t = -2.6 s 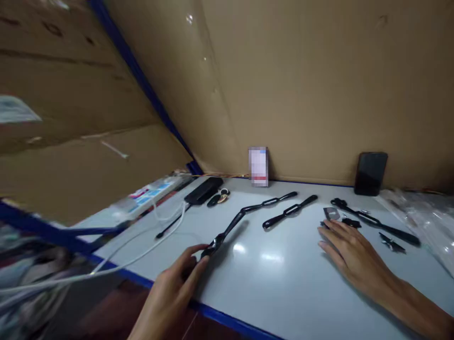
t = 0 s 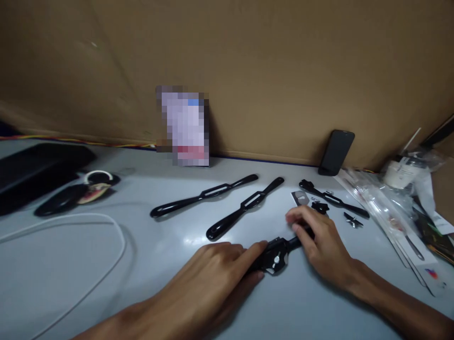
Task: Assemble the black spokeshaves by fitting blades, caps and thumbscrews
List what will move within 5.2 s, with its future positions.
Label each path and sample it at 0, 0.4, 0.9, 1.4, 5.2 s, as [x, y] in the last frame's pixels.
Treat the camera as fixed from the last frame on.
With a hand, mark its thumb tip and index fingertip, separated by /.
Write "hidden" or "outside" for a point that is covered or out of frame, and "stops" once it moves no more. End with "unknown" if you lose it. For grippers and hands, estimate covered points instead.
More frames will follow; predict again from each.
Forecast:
black spokeshave body, satin finish: [274, 255] [272, 257] [272, 257] [267, 260] [235, 197]
black spokeshave body: [333, 199] [333, 199] [333, 199] [333, 199] [322, 196]
slotted steel blade: [275, 269] [273, 272] [274, 273] [271, 273] [287, 227]
black blade cap: [275, 260] [274, 262] [274, 262] [271, 264] [293, 206]
silver thumbscrew: [277, 260] [275, 263] [276, 263] [274, 262] [280, 208]
left hand: [258, 266]/[269, 255] [257, 265]/[267, 254] [258, 267]/[266, 255] [257, 264]/[262, 262] [223, 213]/[236, 203]
right hand: [294, 226]/[284, 230] [290, 256]/[296, 270] [297, 257]/[273, 214] [293, 254]/[271, 249] [342, 206]/[336, 208]

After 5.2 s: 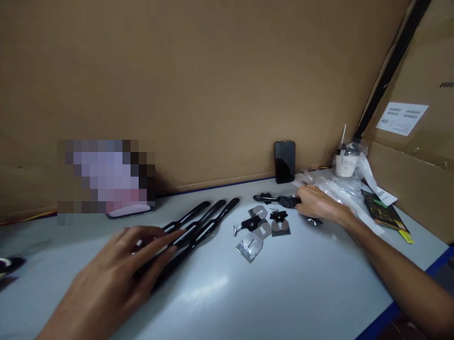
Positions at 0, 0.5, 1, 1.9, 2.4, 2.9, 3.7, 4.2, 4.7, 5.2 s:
black spokeshave body, satin finish: [190, 232] [181, 236] stops
black spokeshave body: [287, 201] [256, 257] [237, 287] [230, 305] [225, 302] [222, 305] [230, 300] [233, 299] [228, 300] [228, 301]
slotted steel blade: [249, 247] [249, 247] [251, 245] [247, 265] [262, 260] [247, 265] [247, 293] [248, 293] [248, 299] [249, 297]
black blade cap: [251, 223] [251, 223] [251, 223] [251, 223] [251, 223] [251, 223] [251, 223] [253, 221] [249, 269] [252, 314]
right hand: [303, 205]/[300, 209] [283, 256]/[277, 259] [257, 248]/[249, 243] [249, 257]/[240, 254] [264, 254]/[249, 251] [252, 258]/[245, 252] [267, 214]/[260, 219] [257, 221]/[252, 216] [253, 267]/[252, 268] [251, 240]/[247, 241]

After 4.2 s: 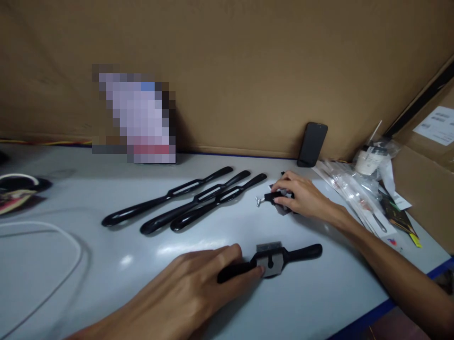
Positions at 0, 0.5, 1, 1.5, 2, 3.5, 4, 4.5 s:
slotted steel blade: [270, 260] [272, 263] [270, 263] [270, 264] [274, 259] [274, 261] [275, 272] [278, 273]
black blade cap: [273, 197] [277, 238] [278, 277] [277, 279] [271, 277] [271, 273] [269, 268] [271, 272]
silver thumbscrew: [260, 201] [260, 201] [260, 201] [261, 201] hidden [297, 261] [295, 263] [287, 253]
left hand: [213, 277]/[266, 273] [218, 272]/[268, 269] [231, 275]/[266, 267] [220, 271]/[272, 267] [226, 277]/[263, 267] [210, 289]/[260, 272] [228, 313]/[267, 281] [243, 339]/[271, 286]
right hand: [277, 199]/[272, 193] [280, 238]/[280, 239] [274, 214]/[270, 214] [263, 203]/[258, 202] [313, 271]/[280, 287] [299, 268]/[282, 264] [305, 269]/[280, 263] [290, 258]/[286, 267]

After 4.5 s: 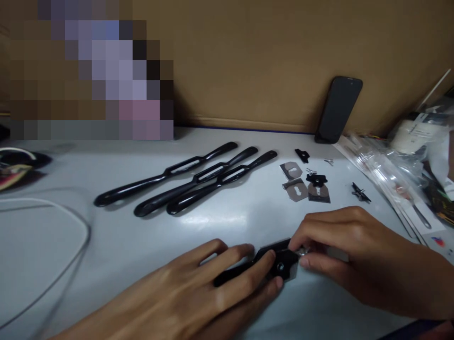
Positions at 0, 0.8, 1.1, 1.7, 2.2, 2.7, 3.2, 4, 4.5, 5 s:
black spokeshave body: [278, 257] [278, 256] [279, 260] [279, 261] [276, 259] [280, 261] [280, 261] [274, 263] [273, 266] [276, 261]
slotted steel blade: [289, 270] [291, 270] [292, 274] [291, 273] hidden hidden hidden hidden hidden [277, 275]
black blade cap: [282, 264] [283, 260] [284, 263] [284, 266] [284, 267] [287, 268] [287, 269] [280, 270] [274, 271] [278, 265]
silver thumbscrew: [302, 251] [296, 245] [295, 244] [302, 267] [300, 270] [301, 271] [302, 258] hidden hidden hidden
left hand: [250, 336]/[281, 283] [252, 321]/[283, 284] [250, 333]/[281, 288] [247, 316]/[280, 286] [251, 310]/[285, 291] [255, 328]/[287, 291] [244, 299]/[284, 293] [254, 299]/[284, 289] [265, 285]/[273, 270] [221, 268]/[255, 276]
right hand: [305, 255]/[300, 267] [295, 242]/[299, 259] [302, 242]/[299, 249] [304, 270]/[288, 264] [309, 273]/[282, 264] [310, 274]/[287, 267] [301, 258]/[295, 267] [291, 269]/[284, 296] [299, 272]/[284, 303] [290, 260]/[285, 275]

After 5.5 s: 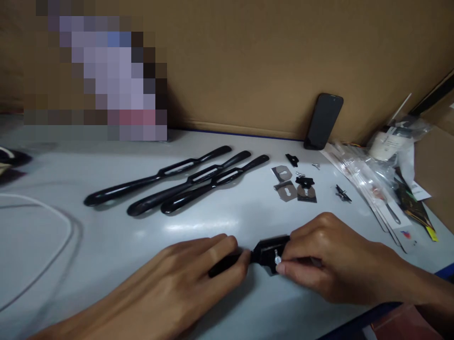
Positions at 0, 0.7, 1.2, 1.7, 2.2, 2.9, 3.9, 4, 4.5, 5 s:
black spokeshave body: [271, 252] [270, 251] [271, 253] [272, 251] [271, 251] [273, 254] [268, 243] [269, 244] stops
slotted steel blade: [272, 265] [269, 266] [275, 266] [273, 260] [273, 261] [272, 261] [268, 250] [270, 250] [271, 254] [270, 256]
silver thumbscrew: [277, 259] [278, 259] [277, 259] [277, 260] [277, 259] [277, 262] [272, 251] [274, 251] [274, 253] [272, 255]
left hand: [228, 264]/[252, 266] [229, 265]/[252, 264] [228, 263]/[252, 262] [234, 269]/[263, 264] [230, 270]/[264, 263] [226, 273]/[261, 261] [218, 260]/[264, 250] [220, 261]/[263, 253] stops
right hand: [280, 265]/[294, 285] [279, 261]/[289, 283] [278, 275]/[271, 242] [284, 271]/[289, 264] [285, 276]/[285, 290] [282, 283]/[280, 248] [283, 253]/[275, 237] [287, 250]/[277, 239] [281, 250]/[276, 245] [272, 271]/[278, 246]

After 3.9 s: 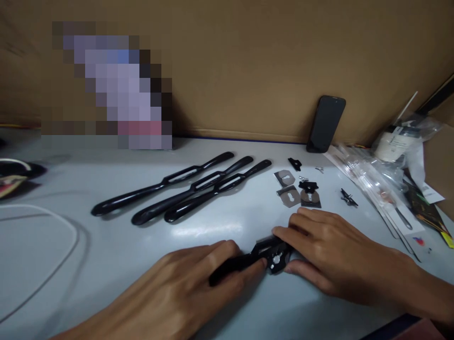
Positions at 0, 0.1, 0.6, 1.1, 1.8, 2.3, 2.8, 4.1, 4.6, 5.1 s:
black spokeshave body: [272, 251] [272, 253] [268, 256] [274, 255] [267, 259] [274, 257] [277, 259] hidden hidden hidden
glossy black spokeshave body: [228, 183] [228, 183] [228, 183] [228, 183] [228, 183] [228, 183] [228, 183] [228, 183] [228, 183] [227, 214]
silver thumbscrew: [277, 260] [278, 261] [278, 262] [276, 264] [273, 267] [278, 267] [277, 269] hidden hidden hidden
left hand: [221, 270]/[267, 260] [223, 272]/[267, 263] [222, 272]/[269, 260] [225, 273]/[267, 263] [229, 279]/[264, 269] [207, 277]/[268, 262] [211, 283]/[265, 272] unknown
right hand: [288, 262]/[279, 245] [292, 259]/[281, 247] [286, 259]/[280, 253] [276, 280]/[283, 254] [275, 263]/[287, 274] [283, 279]/[284, 256] [291, 269]/[289, 258] [276, 227]/[281, 210] [305, 176]/[302, 182] [304, 179]/[301, 185]

